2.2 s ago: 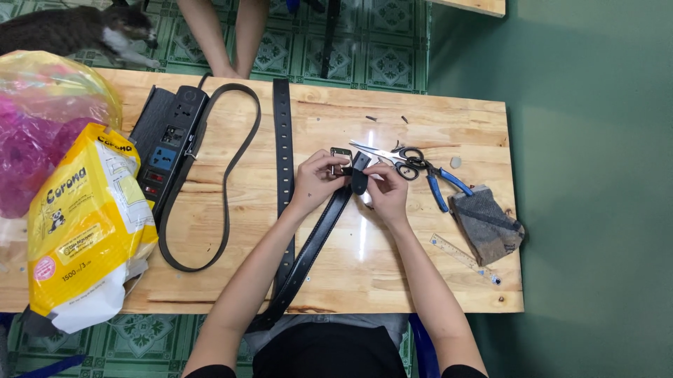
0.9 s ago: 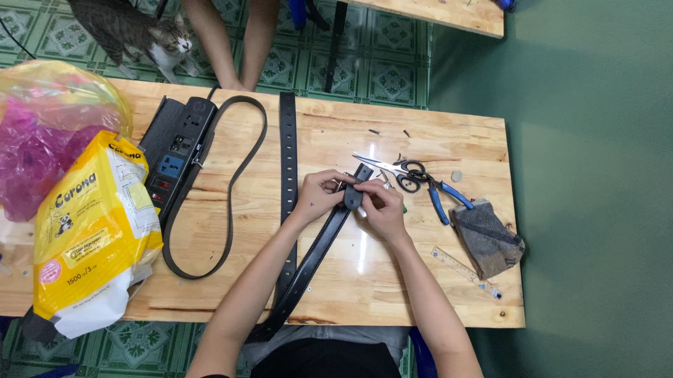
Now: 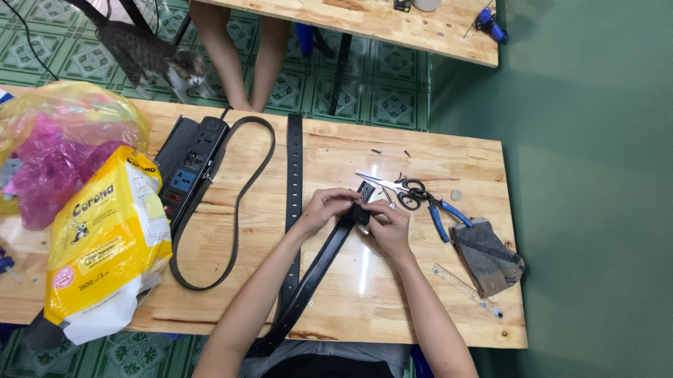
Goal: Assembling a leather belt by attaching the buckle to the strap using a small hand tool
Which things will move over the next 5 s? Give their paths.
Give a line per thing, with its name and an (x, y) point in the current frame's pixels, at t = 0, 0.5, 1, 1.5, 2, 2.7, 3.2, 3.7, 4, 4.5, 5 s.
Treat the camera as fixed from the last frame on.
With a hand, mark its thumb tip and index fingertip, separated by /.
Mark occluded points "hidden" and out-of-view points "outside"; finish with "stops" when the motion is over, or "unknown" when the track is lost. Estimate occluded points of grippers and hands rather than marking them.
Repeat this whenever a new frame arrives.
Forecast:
metal buckle with black leather tab: (360, 211) (359, 190) (366, 196) (371, 203) (400, 192) (399, 193) (397, 194) (395, 195) (397, 194) (378, 203) (370, 208)
left hand: (355, 204)/(360, 195) (351, 199)/(351, 177) (364, 213)/(362, 188) (359, 212)/(359, 188) (363, 221)/(363, 193) (355, 216)/(354, 172) (365, 224)/(371, 196) (366, 226)/(369, 201) (365, 223)/(368, 199) (368, 216)/(365, 196) (357, 212)/(359, 201)
right hand: (359, 211)/(360, 207) (364, 207)/(372, 193) (363, 208)/(368, 204) (361, 208)/(366, 201) (395, 193)/(400, 190) (395, 192)/(398, 190) (395, 191)/(396, 190) (393, 192)/(394, 190) (395, 192)/(396, 190) (377, 198)/(379, 198) (379, 199)/(378, 195)

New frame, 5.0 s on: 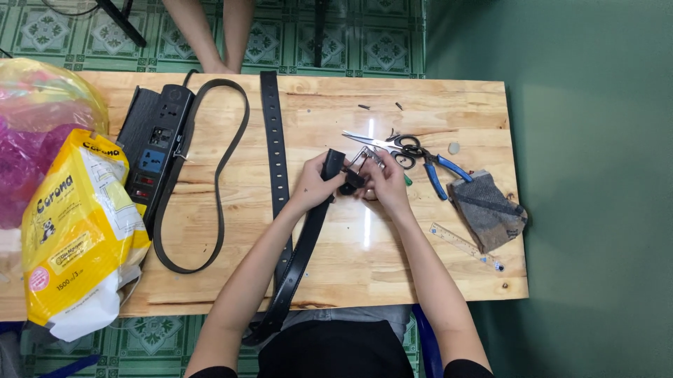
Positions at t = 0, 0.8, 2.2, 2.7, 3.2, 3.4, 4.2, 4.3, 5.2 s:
metal buckle with black leather tab: (360, 171) (349, 168) (350, 166) (349, 165) (340, 154) (340, 153) (345, 158) stops
left hand: (345, 177)/(346, 165) (343, 170)/(341, 159) (344, 171)/(343, 159) (343, 169)/(342, 157) (332, 156)/(329, 148) (335, 157)/(329, 148) (337, 166)/(335, 154) stops
right hand: (368, 160)/(367, 155) (410, 156)/(405, 159) (401, 160)/(401, 159) (384, 161)/(384, 163) (349, 170)/(350, 165) (348, 171)/(348, 167) (353, 180)/(351, 170) (348, 179)/(349, 169) (349, 177)/(352, 171)

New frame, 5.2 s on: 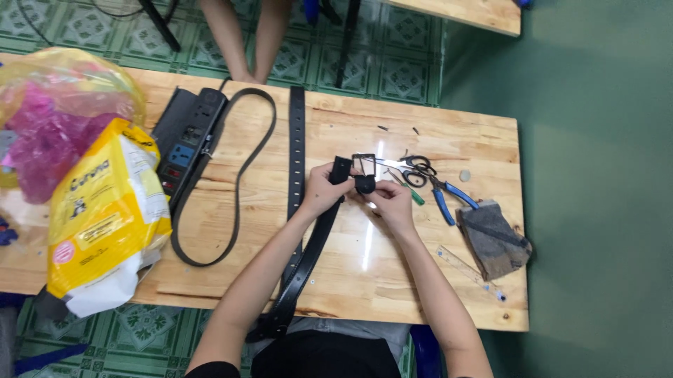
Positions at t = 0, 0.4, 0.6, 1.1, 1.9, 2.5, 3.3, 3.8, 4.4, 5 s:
metal buckle with black leather tab: (364, 173) (365, 172) (374, 174) (377, 173) (372, 167) (371, 169) (372, 163) stops
left hand: (354, 181)/(356, 169) (357, 180)/(355, 169) (356, 170)/(354, 171) (350, 178)/(360, 167) (367, 183)/(363, 160) (368, 186)/(369, 176) (364, 180)/(362, 165) (364, 179)/(361, 169) (364, 179)/(360, 171) (363, 179)/(361, 177)
right hand: (363, 191)/(368, 186) (363, 190)/(377, 172) (376, 184)/(390, 171) (375, 181)/(380, 172) (376, 182)/(383, 165) (379, 183)/(376, 169) (386, 183)/(377, 165) (394, 187)/(381, 170) (382, 187)/(380, 166) (379, 194)/(376, 168)

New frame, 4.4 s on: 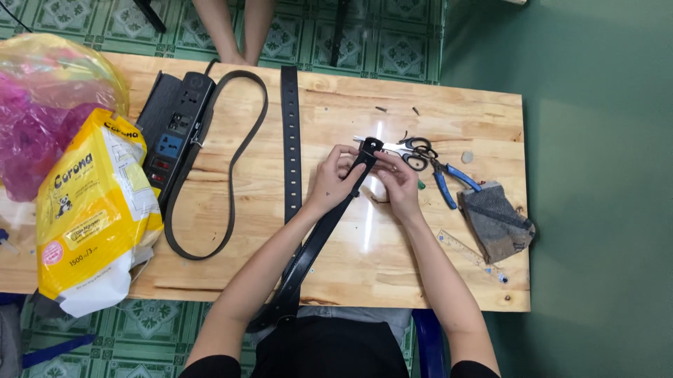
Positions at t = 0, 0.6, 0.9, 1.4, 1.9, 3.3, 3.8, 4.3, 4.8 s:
black leather belt strap: (310, 250) (309, 250) (310, 249) (310, 248) (311, 249) (312, 247) (312, 245) (315, 235) (314, 238)
right hand: (380, 171)/(378, 150) (377, 180)/(373, 152) (379, 180)/(373, 149) (369, 174)/(378, 151) (369, 172)/(376, 154) (367, 173)/(374, 157) (370, 171)/(376, 160) (393, 166)/(391, 158) (422, 165)/(422, 162)

